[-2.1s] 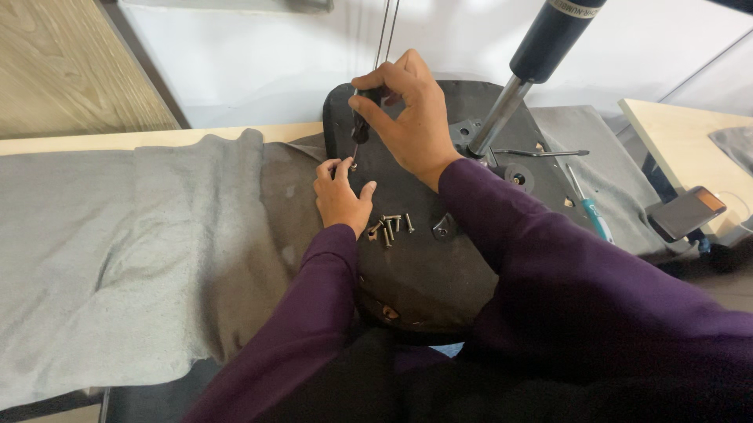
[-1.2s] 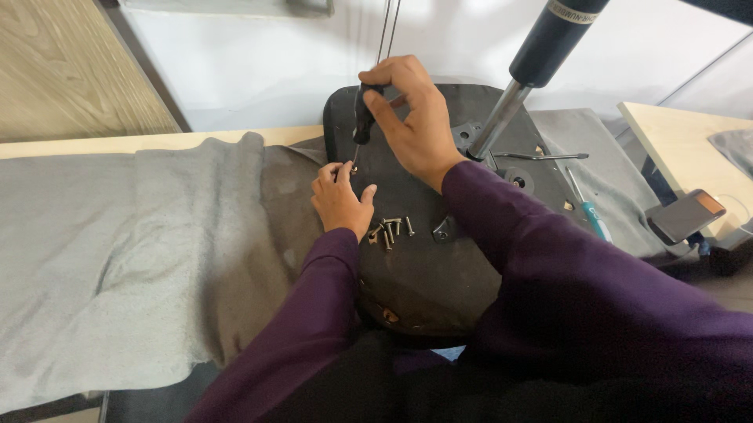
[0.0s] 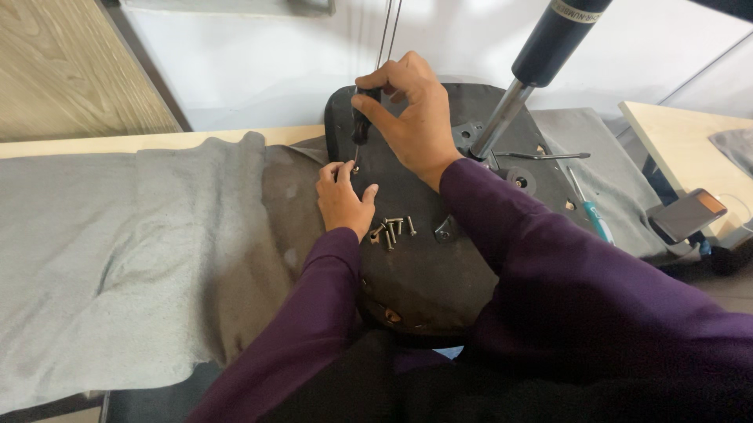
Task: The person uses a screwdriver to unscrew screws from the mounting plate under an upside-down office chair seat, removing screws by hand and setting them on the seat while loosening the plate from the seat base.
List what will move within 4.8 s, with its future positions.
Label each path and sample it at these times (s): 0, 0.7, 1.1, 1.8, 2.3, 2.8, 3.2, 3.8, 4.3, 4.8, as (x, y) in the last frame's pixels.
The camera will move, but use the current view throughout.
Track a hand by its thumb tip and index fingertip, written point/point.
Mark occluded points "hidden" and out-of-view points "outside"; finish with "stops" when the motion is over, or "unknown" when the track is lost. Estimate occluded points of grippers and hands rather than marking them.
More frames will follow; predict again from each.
right hand: (357, 100)/(360, 86) (363, 100)/(368, 81) (372, 90)/(366, 73) (371, 89)/(365, 72) (369, 92)/(365, 75) (357, 106)/(358, 89) (367, 101)/(362, 82) (371, 95)/(364, 77) (372, 101)/(372, 80) (359, 108)/(361, 91)

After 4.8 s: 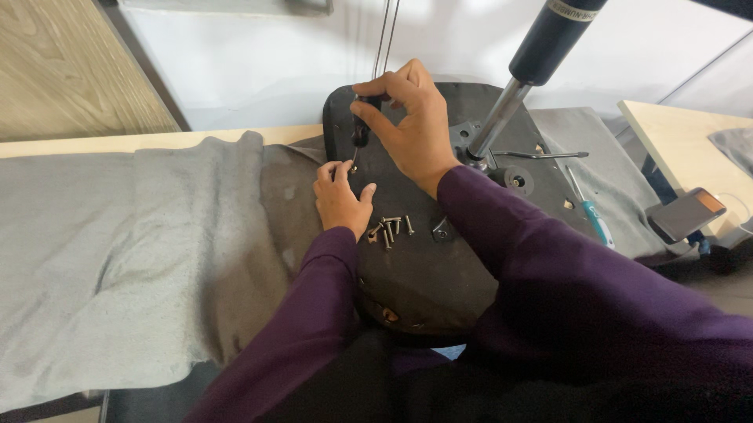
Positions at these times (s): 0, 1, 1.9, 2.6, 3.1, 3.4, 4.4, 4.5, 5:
right hand: (357, 107)/(358, 91) (366, 102)/(361, 81) (360, 105)/(363, 86) (362, 110)/(361, 89) (372, 101)/(363, 80) (364, 108)/(369, 90) (370, 106)/(362, 84) (370, 106)/(361, 84) (366, 110)/(360, 88)

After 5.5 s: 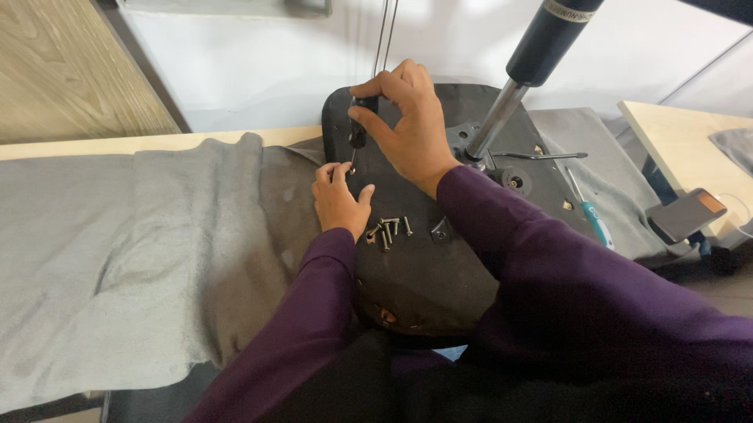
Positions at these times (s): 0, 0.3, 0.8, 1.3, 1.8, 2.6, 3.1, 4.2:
black-handled screwdriver: (359, 129) (357, 127) (365, 128) (369, 129) (380, 139) (536, 115) (615, 163) (530, 172)
left hand: (370, 189)/(348, 166) (370, 190)/(347, 166) (370, 190)/(347, 166) (371, 190)/(343, 167) (356, 192)/(342, 173) (361, 209)/(369, 189) (375, 215)/(372, 195) (363, 221)/(356, 205)
right hand: (354, 113)/(357, 95) (365, 107)/(355, 84) (366, 109)/(366, 85) (374, 117)/(377, 86) (381, 124)/(388, 96) (559, 76)/(570, 64) (670, 163)/(656, 161) (506, 192)/(520, 179)

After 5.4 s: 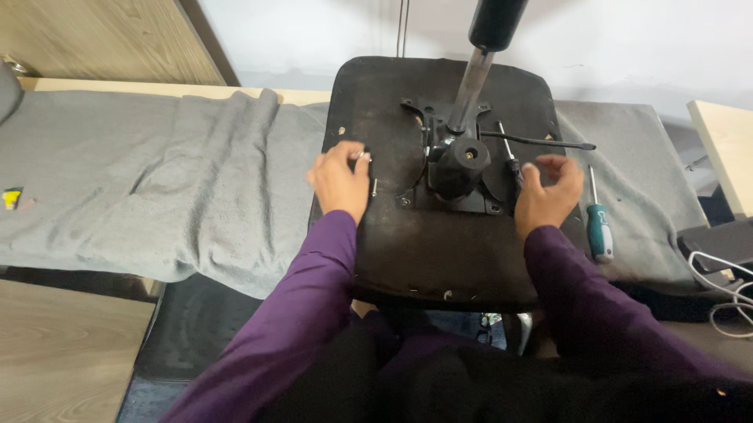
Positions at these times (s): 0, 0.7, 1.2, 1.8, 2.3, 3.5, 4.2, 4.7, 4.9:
black-handled screwdriver: (513, 166) (513, 166) (513, 166) (513, 166) (513, 166) (516, 162) (561, 134) (647, 57) (631, 62)
silver screw: (362, 156) (496, 106) (571, 111) (555, 133) (555, 133) (558, 125) stops
left hand: (365, 157)/(362, 151) (499, 117)/(507, 61) (515, 134)/(505, 123) (513, 134)/(502, 134) (514, 133)/(503, 134) (503, 124)/(501, 124) stops
right hand: (530, 166)/(541, 164) (500, 106)/(496, 104) (581, 111)/(582, 104) (562, 136)/(562, 131) (554, 137)/(559, 135) (503, 184)/(524, 163) (567, 136)/(589, 125) (643, 46)/(690, 11) (623, 57)/(668, 21)

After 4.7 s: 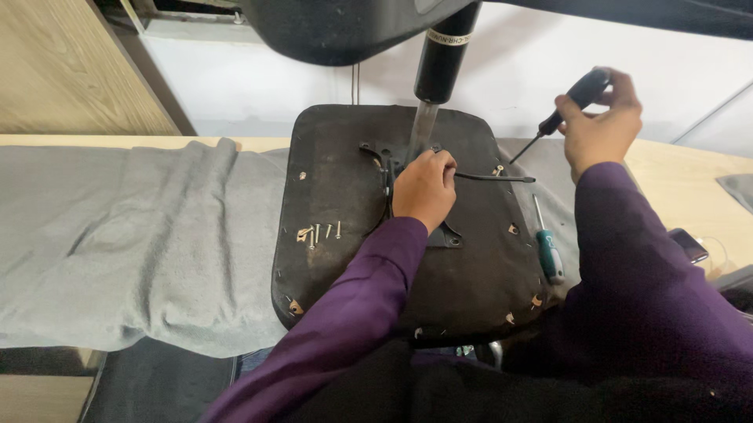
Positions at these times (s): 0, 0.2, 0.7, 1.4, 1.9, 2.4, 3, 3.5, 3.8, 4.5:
black-handled screwdriver: (560, 115) (549, 119) (541, 123) (541, 122) (539, 121) (536, 116) (528, 114) (521, 118) (530, 118) (537, 120)
right hand: (560, 101)/(592, 74) (547, 109)/(577, 81) (537, 114)/(564, 87) (539, 114)/(565, 82) (538, 113)/(566, 76) (555, 98)/(567, 67) (547, 92)/(547, 68) (531, 93)/(533, 76) (542, 91)/(551, 74) (558, 91)/(569, 76)

